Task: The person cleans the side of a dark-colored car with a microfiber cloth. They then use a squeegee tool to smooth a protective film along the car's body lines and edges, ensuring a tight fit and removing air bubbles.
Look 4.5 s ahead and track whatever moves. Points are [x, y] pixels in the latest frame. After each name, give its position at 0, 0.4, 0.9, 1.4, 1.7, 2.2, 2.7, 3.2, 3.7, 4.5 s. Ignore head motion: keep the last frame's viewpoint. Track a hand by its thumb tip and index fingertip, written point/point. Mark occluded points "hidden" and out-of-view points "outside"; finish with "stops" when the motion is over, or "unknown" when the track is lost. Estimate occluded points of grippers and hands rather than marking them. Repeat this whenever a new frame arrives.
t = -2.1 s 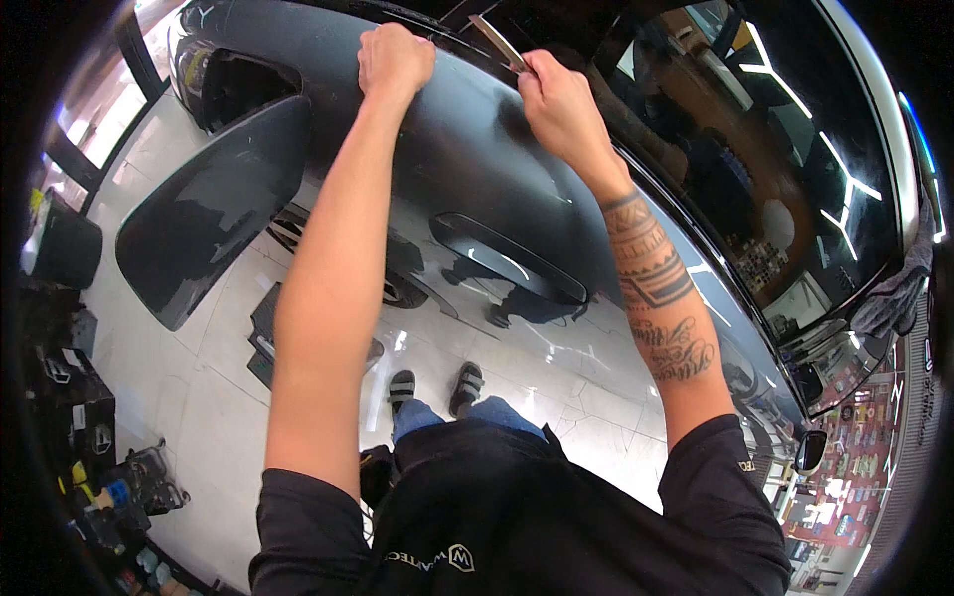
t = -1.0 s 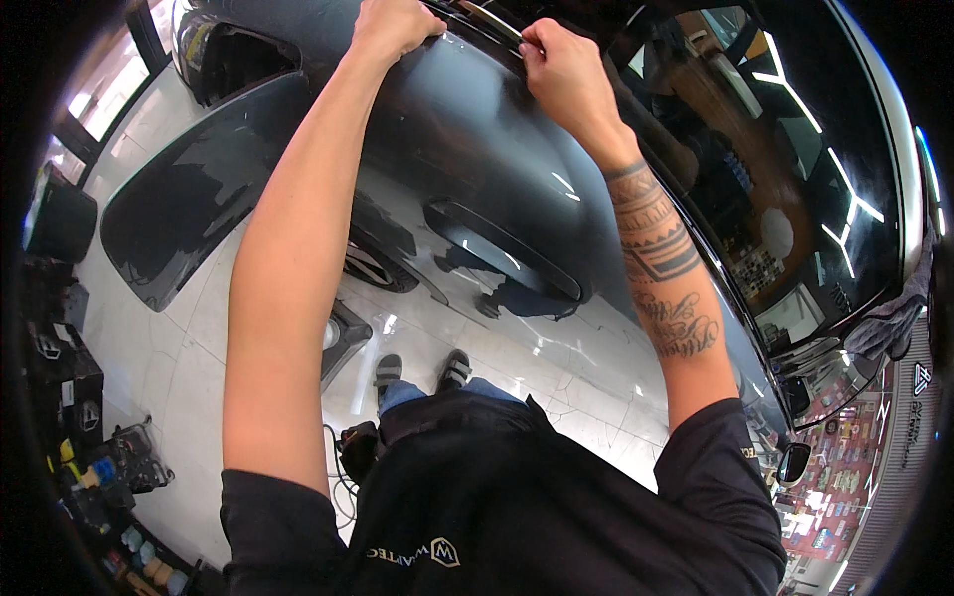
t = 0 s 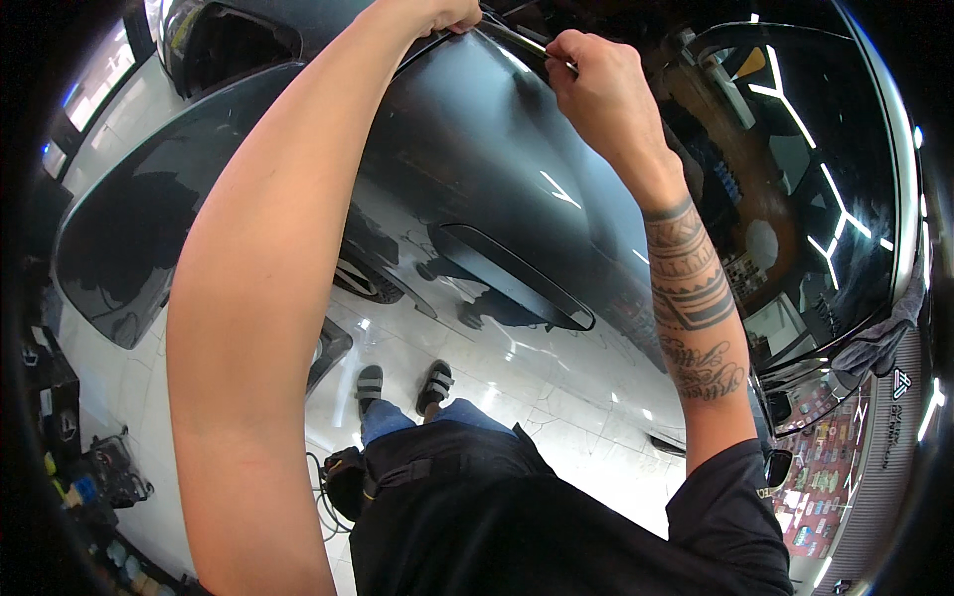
slim metal utility knife: [525, 42] [525, 43] [509, 29] [515, 31] [527, 34] [535, 40] [542, 51] [553, 65] [549, 59] [544, 48]
left hand: [454, 22]/[432, 20] [456, 25]/[443, 24] [457, 23]/[444, 20] [462, 22]/[444, 16] [460, 22]/[442, 16] [458, 23]/[437, 14] [458, 23]/[438, 14] [452, 20]/[454, 13] [464, 32]/[467, 25] [445, 36]/[403, 11]
right hand: [550, 59]/[550, 51] [550, 58]/[549, 53] [547, 36]/[554, 49] [556, 45]/[562, 56] [564, 49]/[573, 62] [568, 57]/[574, 63] [577, 70]/[581, 74] [592, 91]/[590, 93] [582, 82]/[584, 83] [580, 74]/[573, 75]

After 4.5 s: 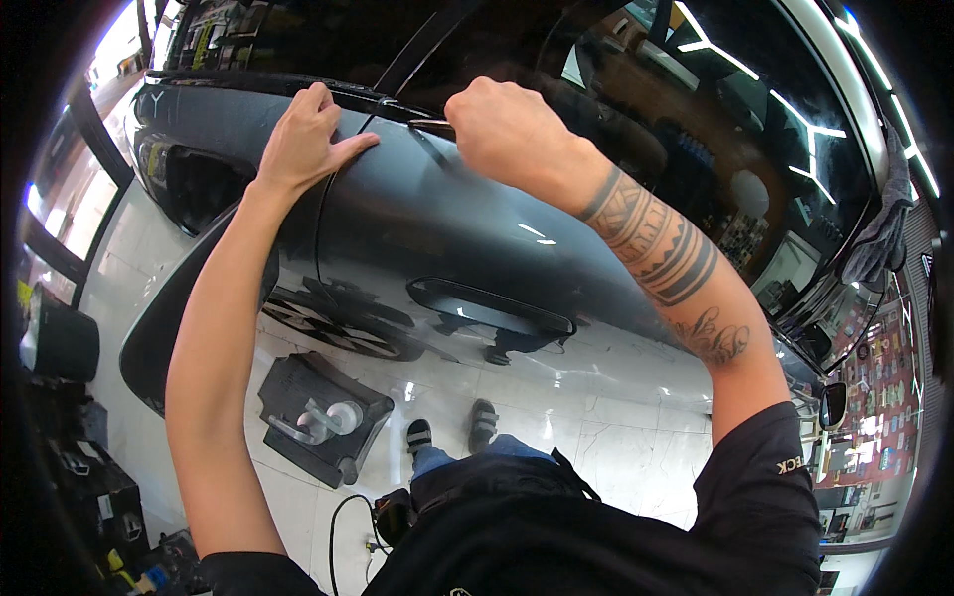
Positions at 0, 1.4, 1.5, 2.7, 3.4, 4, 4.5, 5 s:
slim metal utility knife: [432, 122] [458, 140] [457, 141] [484, 142] [511, 154] [526, 167] [540, 173] [557, 181]
left hand: [367, 134]/[329, 124] [394, 137]/[386, 134] [394, 138]/[386, 135] [379, 137]/[371, 135] [365, 148]/[358, 146] [352, 156]/[348, 155] [346, 161]/[341, 159] [341, 159]/[335, 158]
right hand: [465, 131]/[465, 132] [487, 143]/[498, 148] [487, 144]/[498, 149] [510, 154]/[514, 145] [537, 168]/[539, 159] [553, 181]/[559, 173] [567, 187]/[571, 178] [584, 196]/[589, 187]

